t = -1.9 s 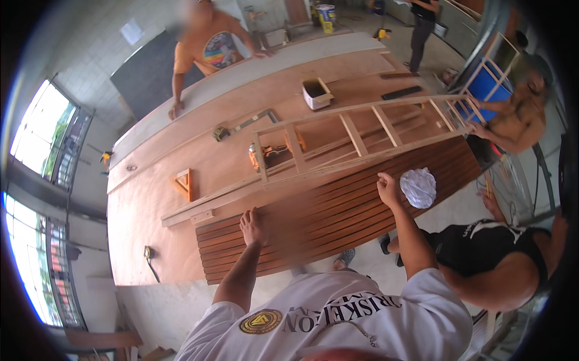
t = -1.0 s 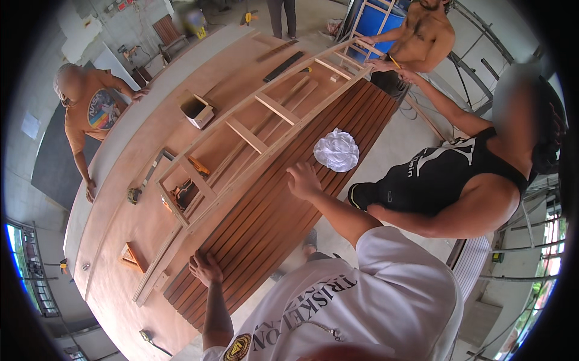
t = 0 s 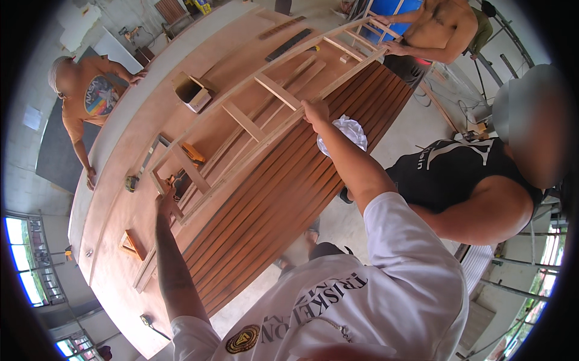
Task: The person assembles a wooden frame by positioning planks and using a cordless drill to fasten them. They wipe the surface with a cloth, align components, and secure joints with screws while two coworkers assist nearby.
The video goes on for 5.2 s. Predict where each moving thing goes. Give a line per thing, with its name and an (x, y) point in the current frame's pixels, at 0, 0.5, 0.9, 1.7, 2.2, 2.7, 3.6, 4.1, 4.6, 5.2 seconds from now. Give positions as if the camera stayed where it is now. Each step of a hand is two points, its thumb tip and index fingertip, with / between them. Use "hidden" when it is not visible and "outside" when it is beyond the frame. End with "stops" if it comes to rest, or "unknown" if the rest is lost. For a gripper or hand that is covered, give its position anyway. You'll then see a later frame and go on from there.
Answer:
ladder-like wooden frame: (258, 110) (252, 94) (238, 71) (278, 105) (283, 122) (274, 135) (294, 114) (288, 116) (288, 122) (287, 130)
left hand: (171, 190)/(170, 194) (142, 195)/(138, 198) (91, 234)/(87, 234) (109, 246)/(99, 249) (122, 240)/(111, 247) (123, 251)/(109, 258) (127, 258)/(111, 264) (127, 259)/(109, 264) (159, 257)/(138, 245) (173, 252)/(159, 244)
right hand: (301, 99)/(305, 105) (308, 93)/(308, 95) (280, 78)/(276, 79) (401, 65)/(401, 62) (401, 62)/(405, 57) (399, 62)/(395, 52) (387, 78)/(386, 71) (385, 87)/(391, 78) (333, 158)/(335, 145) (328, 151)/(337, 139)

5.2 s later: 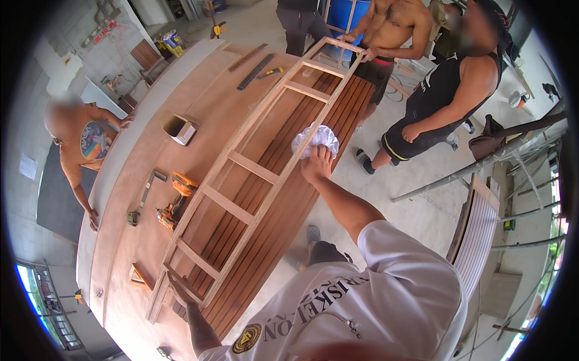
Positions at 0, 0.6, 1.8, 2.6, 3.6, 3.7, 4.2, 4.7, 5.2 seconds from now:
ladder-like wooden frame: (267, 149) (253, 151) (244, 162) stops
left hand: (181, 278)/(167, 272) (177, 292)/(165, 288) (159, 289)/(150, 284) (197, 275)/(187, 271) (250, 254)/(243, 247) stops

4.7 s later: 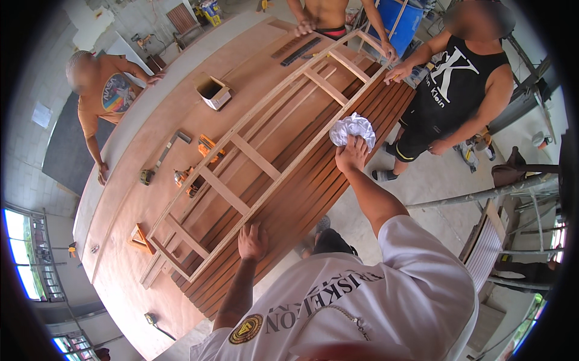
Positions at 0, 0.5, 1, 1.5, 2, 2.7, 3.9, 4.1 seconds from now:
left hand: (264, 231)/(258, 223) (263, 232)/(258, 223) (263, 232)/(258, 223) (263, 232)/(258, 223) (263, 232)/(258, 223) (263, 232)/(258, 223) (261, 237)/(254, 227) (232, 249)/(217, 242)

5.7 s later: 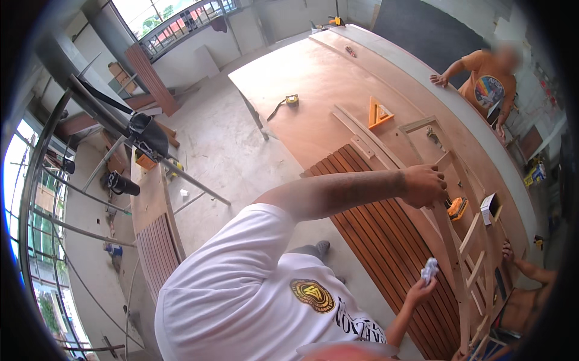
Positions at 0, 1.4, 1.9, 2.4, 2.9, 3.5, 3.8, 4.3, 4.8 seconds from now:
ladder-like wooden frame: (461, 230) (423, 268) (414, 250) (411, 264) (415, 269) (408, 258) (404, 251) (350, 190) (350, 190)
crumpled white cloth: (430, 270) (377, 253) (373, 241) (363, 220) (354, 203) (380, 179) (380, 155) (360, 163) (301, 152)
left hand: (430, 206)/(442, 199) (364, 242)/(371, 243) (349, 226)/(359, 230) (338, 221)/(348, 223) (344, 214)/(352, 214) (318, 200)/(336, 193) (317, 178)/(327, 165) (321, 142)/(335, 147) (276, 151)/(280, 144)
right hand: (423, 277)/(429, 273) (383, 233)/(440, 199) (379, 221)/(425, 185) (370, 205)/(410, 179) (362, 192)/(401, 174) (391, 170)/(435, 162) (388, 146)/(428, 150) (352, 141)/(368, 124) (300, 137)/(302, 126)

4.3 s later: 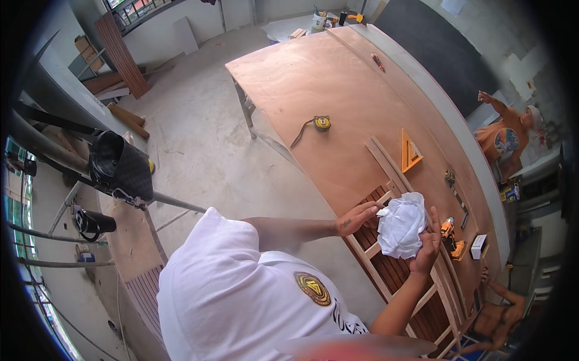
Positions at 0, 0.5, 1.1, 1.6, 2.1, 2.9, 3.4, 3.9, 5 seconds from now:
crumpled white cloth: (402, 226) (334, 199) (221, 144) (285, 82) (288, 88) (293, 85) (281, 73) stops
dark brown slatted panel: (398, 275) (398, 275) (398, 275) (398, 275) (398, 275) (359, 249) (356, 227) stops
short wooden strip: hidden hidden hidden hidden hidden hidden (310, 54) (323, 66) (341, 304)
left hand: (376, 210)/(383, 209) (313, 207)/(314, 193) (215, 140)/(214, 139) (272, 68)/(268, 63) (262, 60)/(265, 51) (281, 89)/(294, 81) (298, 45)/(300, 38) (316, 70)/(322, 67) (323, 259)/(322, 257)
right hand: (421, 231)/(432, 206) (355, 204)/(351, 182) (270, 119)/(274, 107) (296, 113)/(307, 108) (338, 185)/(352, 197) (296, 173)/(293, 183) (274, 150)/(276, 159) (261, 167)/(269, 174) (377, 311)/(372, 310)

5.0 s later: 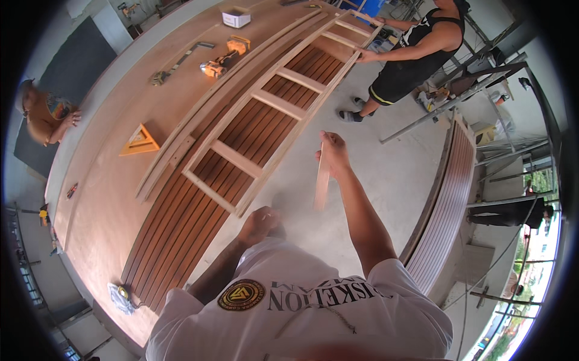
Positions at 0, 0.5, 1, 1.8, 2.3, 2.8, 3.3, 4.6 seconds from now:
ladder-like wooden frame: (289, 95) (289, 95) (275, 107) (305, 73) (326, 75) (295, 92) (275, 112) (275, 112)
dark brown slatted panel: (231, 158) (231, 158) (227, 165) (234, 149) (176, 130) (146, 90) (128, 74) (131, 180)
short wooden strip: (323, 176) (371, 139) (332, 131) (358, 107) (387, 96) (341, 118) (353, 127) (153, 187)
left hand: (277, 216)/(276, 215) (312, 177)/(309, 177) (205, 236)/(207, 238) (190, 239)/(190, 237) (121, 196)/(124, 196) (63, 139)/(62, 140) unknown
right hand: (323, 133)/(323, 137) (350, 112)/(348, 112) (313, 103)/(313, 108) (362, 71)/(354, 70) (390, 64)/(381, 63) (344, 85)/(338, 82) (315, 115)/(317, 116) (134, 154)/(139, 157)

